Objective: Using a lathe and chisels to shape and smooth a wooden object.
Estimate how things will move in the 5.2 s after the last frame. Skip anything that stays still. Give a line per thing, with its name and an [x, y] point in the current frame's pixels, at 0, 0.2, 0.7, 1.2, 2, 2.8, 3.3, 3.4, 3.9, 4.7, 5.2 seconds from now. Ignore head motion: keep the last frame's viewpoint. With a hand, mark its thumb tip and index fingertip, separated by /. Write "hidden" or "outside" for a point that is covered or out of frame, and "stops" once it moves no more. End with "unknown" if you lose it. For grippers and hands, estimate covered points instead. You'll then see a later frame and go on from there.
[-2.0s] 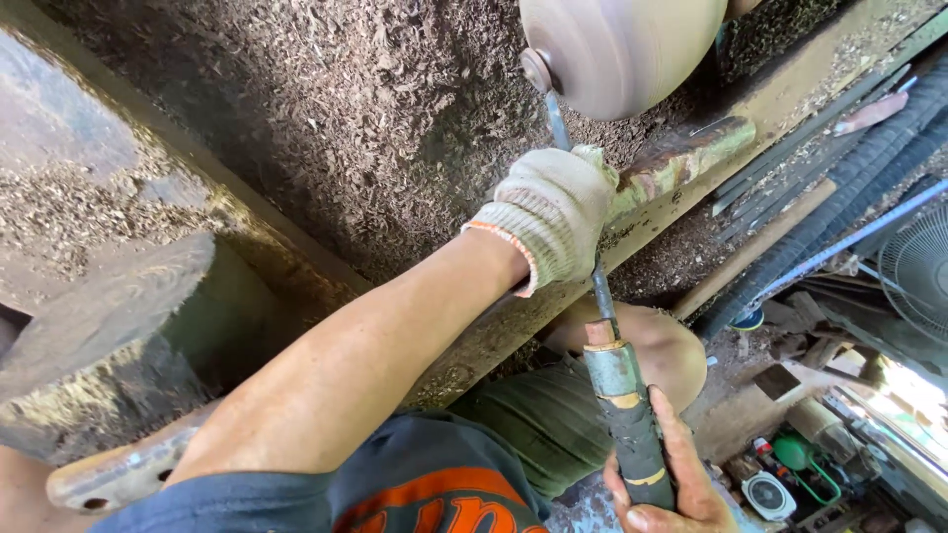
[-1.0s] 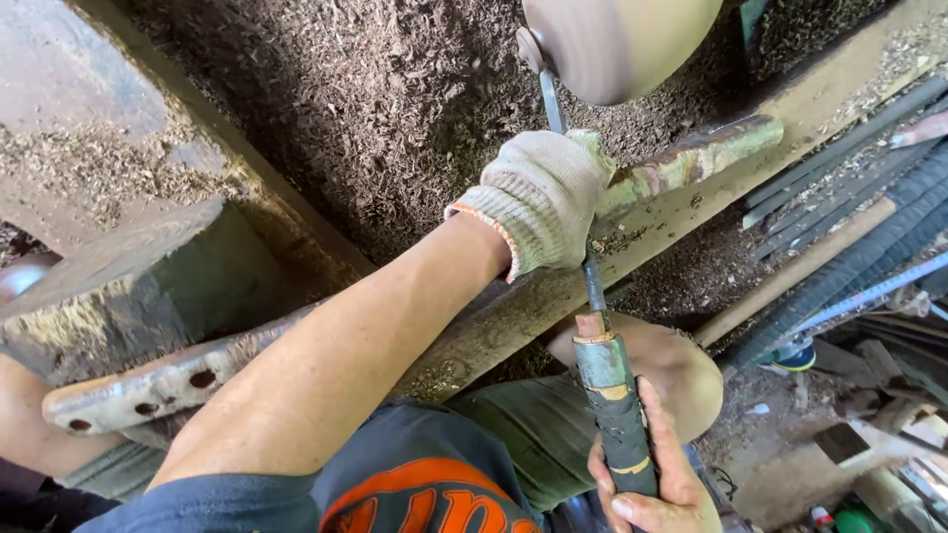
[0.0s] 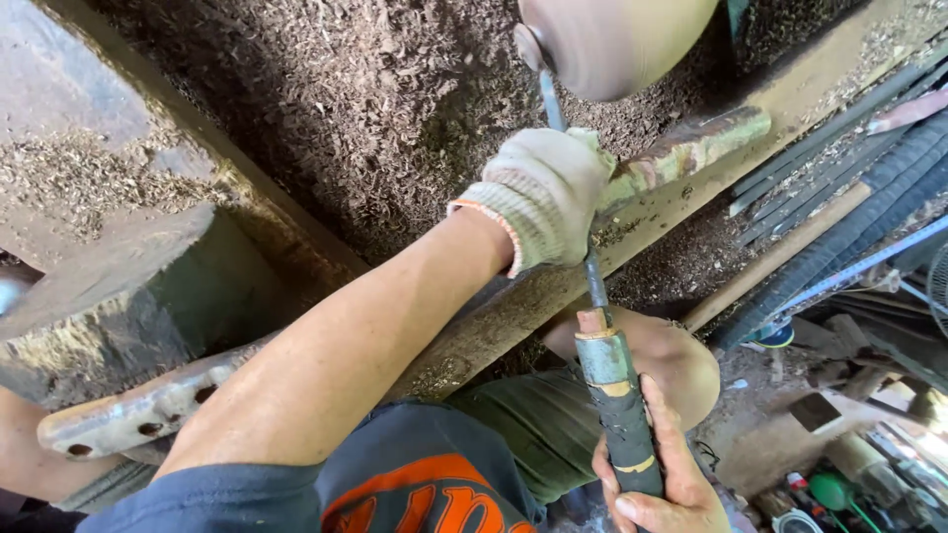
long turning chisel with black-wrapped handle: [598, 318] [595, 322] [596, 339] [614, 332] [607, 332] [606, 324] [604, 333] [599, 335] [591, 341] [615, 316] [608, 313]
wooden tool-rest bar with holes: [628, 181] [621, 181] [643, 173] [621, 218] [626, 218] [365, 312] [336, 320] [312, 328] [613, 227] [367, 307] [377, 295]
left hand: [561, 237]/[551, 199] [562, 228]/[567, 198] [579, 218]/[597, 178] [588, 218]/[580, 190] [579, 248]/[578, 207] [578, 257]/[562, 209] [575, 254]/[566, 218] [571, 255]/[568, 220] [567, 252]/[565, 221] [581, 250]/[566, 214] [571, 246]/[563, 212]
right hand: [629, 511]/[648, 383] [624, 524]/[649, 389] [618, 529]/[639, 411] [647, 479]/[648, 363] [619, 489]/[640, 371] [644, 473]/[641, 360] [629, 491]/[639, 372] [619, 497]/[634, 373] [598, 505]/[625, 379] unknown

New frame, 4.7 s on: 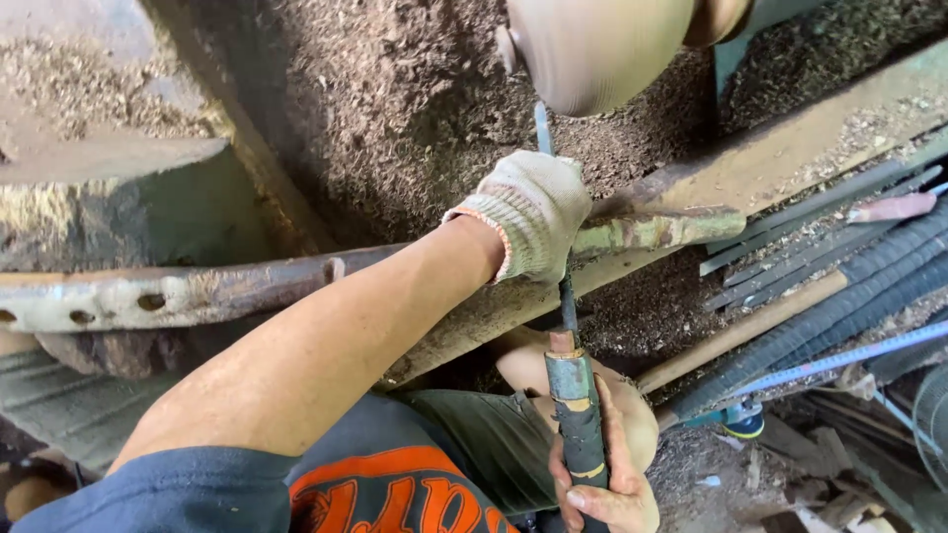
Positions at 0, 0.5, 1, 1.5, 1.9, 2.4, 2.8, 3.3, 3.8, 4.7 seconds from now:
long turning chisel with black-wrapped handle: [567, 338] [563, 335] [560, 342] [548, 347] [536, 355] [582, 350] [587, 343] [573, 349] [577, 349] [583, 343]
wooden tool-rest bar with holes: [326, 272] [339, 264] [305, 273] [592, 239] [596, 240] [353, 269] [363, 270] [329, 275] [346, 268] [351, 275]
left hand: [548, 265]/[542, 229] [539, 259]/[539, 226] [538, 267]/[533, 231] [539, 266]/[547, 231] [535, 266]/[583, 222] [578, 230]/[553, 222] [565, 272]/[558, 225] [562, 267]/[563, 233] [562, 268]/[556, 236] [552, 265]/[554, 241]

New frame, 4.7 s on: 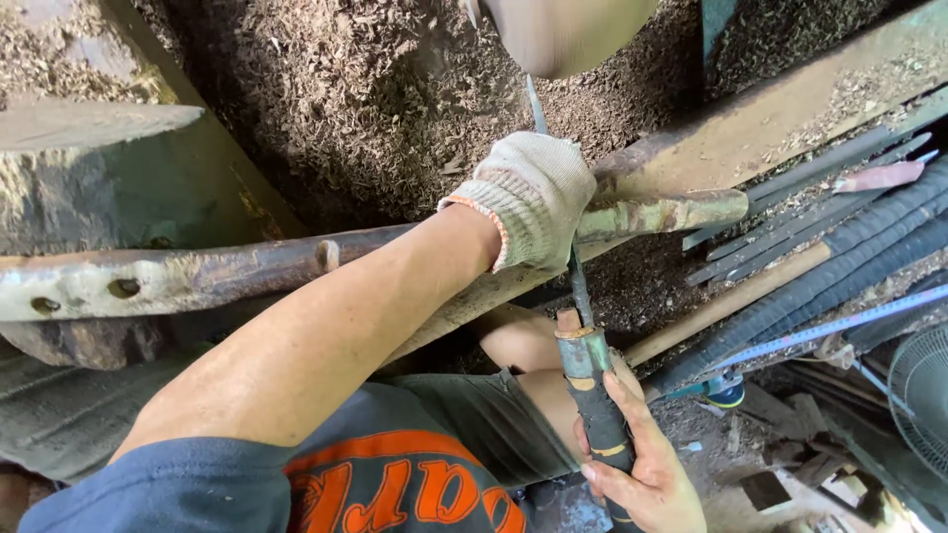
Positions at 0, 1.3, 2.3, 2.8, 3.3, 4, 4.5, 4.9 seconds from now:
long turning chisel with black-wrapped handle: [581, 320] [558, 328] [565, 324] [552, 333] [547, 402] [559, 384] [545, 353] [524, 341]
wooden tool-rest bar with holes: [333, 253] [308, 251] [318, 249] [257, 268] [425, 276] [425, 276] [586, 172] [571, 188]
left hand: [549, 238]/[550, 214] [540, 256]/[537, 220] [543, 250]/[543, 216] [545, 263]/[574, 205] [531, 91]/outside [532, 210]/[563, 144] [545, 178]/[527, 171] [500, 211]/[521, 161]
right hand: [591, 477]/[610, 378] [548, 483]/[578, 391] [556, 476]/[581, 380] [528, 467]/[576, 377] [546, 517]/[584, 443] [598, 521]/[590, 436] [546, 510]/[562, 395] [488, 501]/[558, 415]

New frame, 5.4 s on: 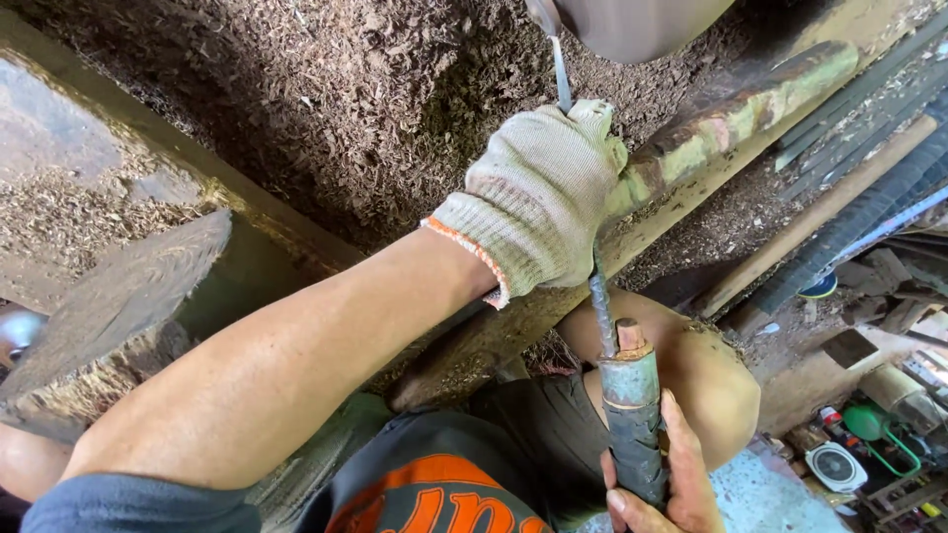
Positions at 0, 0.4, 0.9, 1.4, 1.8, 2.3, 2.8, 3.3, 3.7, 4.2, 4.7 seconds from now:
long turning chisel with black-wrapped handle: [621, 343] [620, 342] [620, 343] [615, 345] [613, 345] [617, 346] [613, 346] [616, 346] [624, 348] [839, 364] [776, 325]
wooden tool-rest bar with holes: [637, 184] [630, 186] [633, 182] [626, 180] [624, 181] [628, 179] [623, 180] [627, 181] [617, 244] stops
left hand: [573, 230]/[574, 176] [575, 225]/[578, 161] [572, 227]/[575, 172] [567, 223]/[577, 164] [569, 224]/[569, 149] [562, 228]/[572, 170] [573, 220]/[574, 155] [566, 220]/[562, 148] [616, 249]/[679, 121] unknown
right hand: [612, 500]/[664, 402] [617, 492]/[668, 396] [619, 490]/[668, 398] [614, 498]/[668, 398] [615, 500]/[666, 388] [616, 506]/[667, 400] [614, 498]/[670, 402] [626, 500]/[660, 379] [649, 496]/[670, 383] [816, 408]/[833, 356] [806, 314]/[788, 266]

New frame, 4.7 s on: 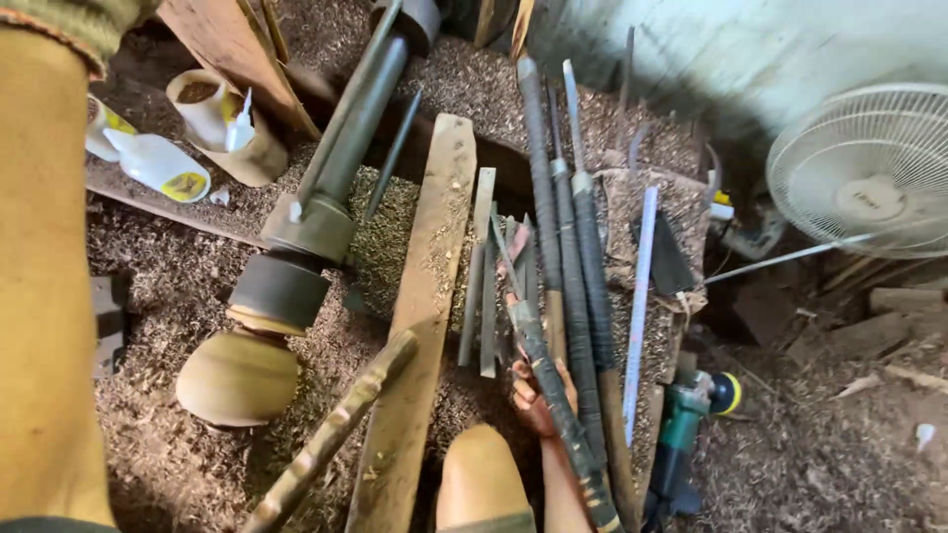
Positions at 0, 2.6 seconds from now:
long turning chisel with black-wrapped handle: [551, 378] [344, 385]
left hand: [312, 174]/[249, 81] outside
right hand: [550, 358]/[517, 345] [380, 402]/[358, 385]

